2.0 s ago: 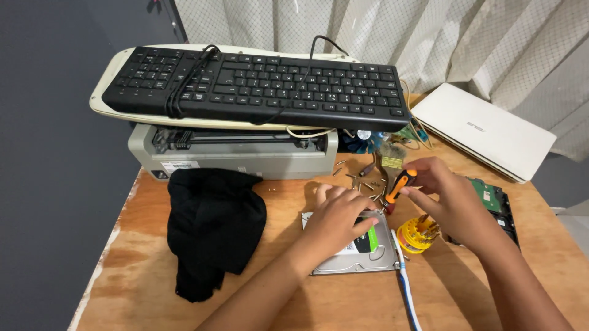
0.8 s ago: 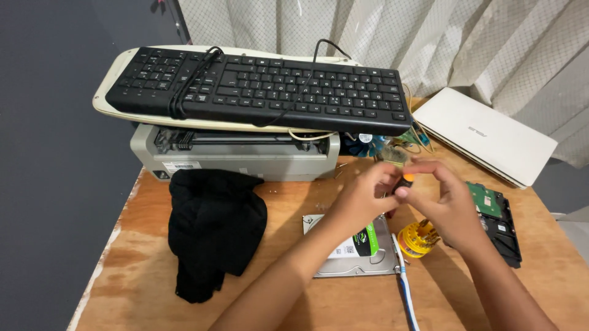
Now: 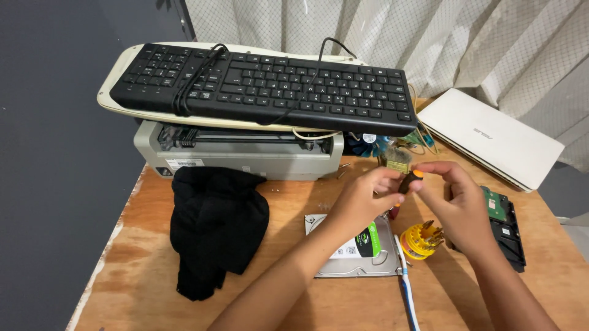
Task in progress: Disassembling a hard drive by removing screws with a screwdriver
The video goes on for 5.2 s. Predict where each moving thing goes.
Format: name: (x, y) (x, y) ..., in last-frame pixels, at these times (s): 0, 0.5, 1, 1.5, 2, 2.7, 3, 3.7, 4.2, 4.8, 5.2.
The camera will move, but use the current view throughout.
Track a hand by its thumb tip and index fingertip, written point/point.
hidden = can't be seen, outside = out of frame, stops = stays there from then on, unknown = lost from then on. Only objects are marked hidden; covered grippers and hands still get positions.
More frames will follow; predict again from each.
orange and black screwdriver: (406, 185) (406, 187) (405, 184) (402, 188) (418, 178) (456, 163) (479, 158) (380, 242) (379, 243) (379, 244) (377, 252)
left hand: (405, 199)/(405, 177) (402, 203)/(401, 181) (402, 204)/(405, 180) (399, 209)/(403, 184) (386, 212)/(386, 213) (390, 190)/(386, 183) (368, 209)/(366, 206) (350, 261)/(355, 247) (350, 259)/(354, 246) (350, 260)/(354, 248) (367, 264)/(377, 249)
right hand: (417, 181)/(419, 169) (416, 185)/(412, 167) (412, 187)/(412, 165) (403, 194)/(405, 170) (426, 180)/(430, 158) (468, 163)/(482, 143) (494, 159)/(519, 138) (387, 244)/(395, 220) (388, 245)/(395, 221) (387, 249)/(394, 226) (375, 265)/(390, 242)

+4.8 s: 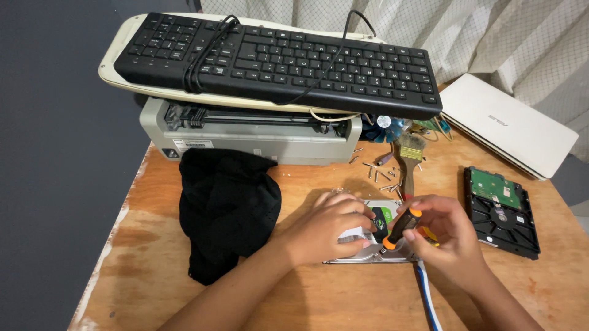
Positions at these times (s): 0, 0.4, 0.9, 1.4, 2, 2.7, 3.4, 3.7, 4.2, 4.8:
orange and black screwdriver: (399, 229) (399, 236) (403, 239) (404, 237) (401, 237) (405, 235) (404, 234) (403, 233) (419, 228) (466, 203)
left hand: (367, 245)/(371, 233) (388, 249)/(397, 234) (408, 261)/(406, 227) (402, 255)/(404, 223) (403, 259)/(400, 235) (396, 255)/(396, 241) (398, 257)/(391, 239) (397, 257)/(389, 240) (377, 262)/(375, 251) (353, 249)/(364, 254)
right hand: (407, 234)/(416, 210) (397, 250)/(415, 227) (413, 248)/(410, 230) (412, 244)/(410, 223) (408, 245)/(411, 223) (412, 241)/(413, 219) (407, 242)/(402, 212) (405, 245)/(399, 211) (422, 238)/(421, 200) (471, 213)/(488, 177)

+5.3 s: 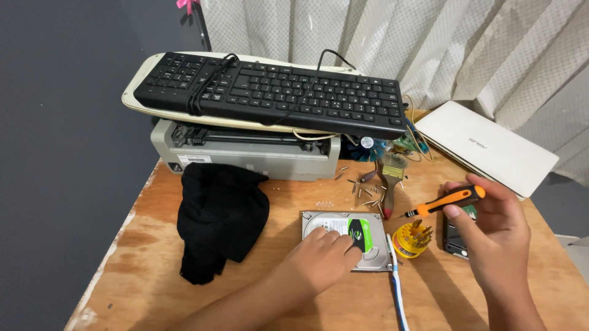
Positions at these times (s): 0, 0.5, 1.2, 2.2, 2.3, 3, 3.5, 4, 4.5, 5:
orange and black screwdriver: (444, 201) (469, 190) (495, 190) (459, 230) (460, 232) (421, 242) (413, 246) stops
left hand: (337, 251)/(343, 259) (376, 185)/(377, 184) (332, 194)/(422, 206) (394, 244)/(368, 208) (391, 257)/(371, 206) (375, 255)/(383, 206) (376, 255)/(385, 205) (412, 267)/(419, 230) (414, 267)/(419, 222) (410, 260)/(415, 213)
right hand: (450, 209)/(471, 181) (474, 196)/(502, 173) (503, 191)/(546, 174) (461, 234)/(505, 224) (459, 236)/(502, 224) (418, 251)/(445, 226) (409, 259)/(433, 234) (419, 260)/(425, 239) (423, 251)/(422, 237) (424, 247)/(421, 233)

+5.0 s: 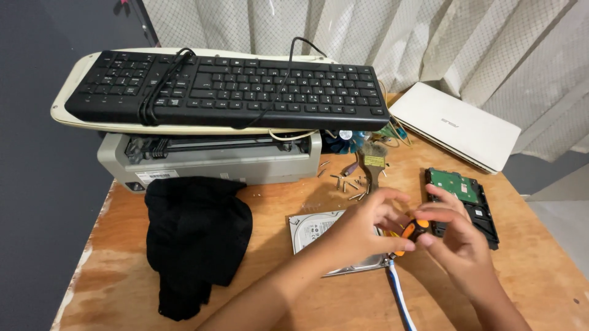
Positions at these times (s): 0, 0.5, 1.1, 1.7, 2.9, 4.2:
orange and black screwdriver: (410, 234) (406, 230) (412, 232) (415, 229) (418, 226) (468, 218)
left hand: (413, 251)/(409, 201) (413, 248)/(407, 198) (421, 248)/(413, 189) (413, 245)/(405, 182) (381, 252)/(379, 247) (376, 204)/(374, 184)
right hand: (422, 234)/(417, 220) (447, 236)/(424, 189) (421, 235)/(421, 197) (422, 234)/(424, 217) (429, 224)/(425, 205) (487, 201)/(476, 177)

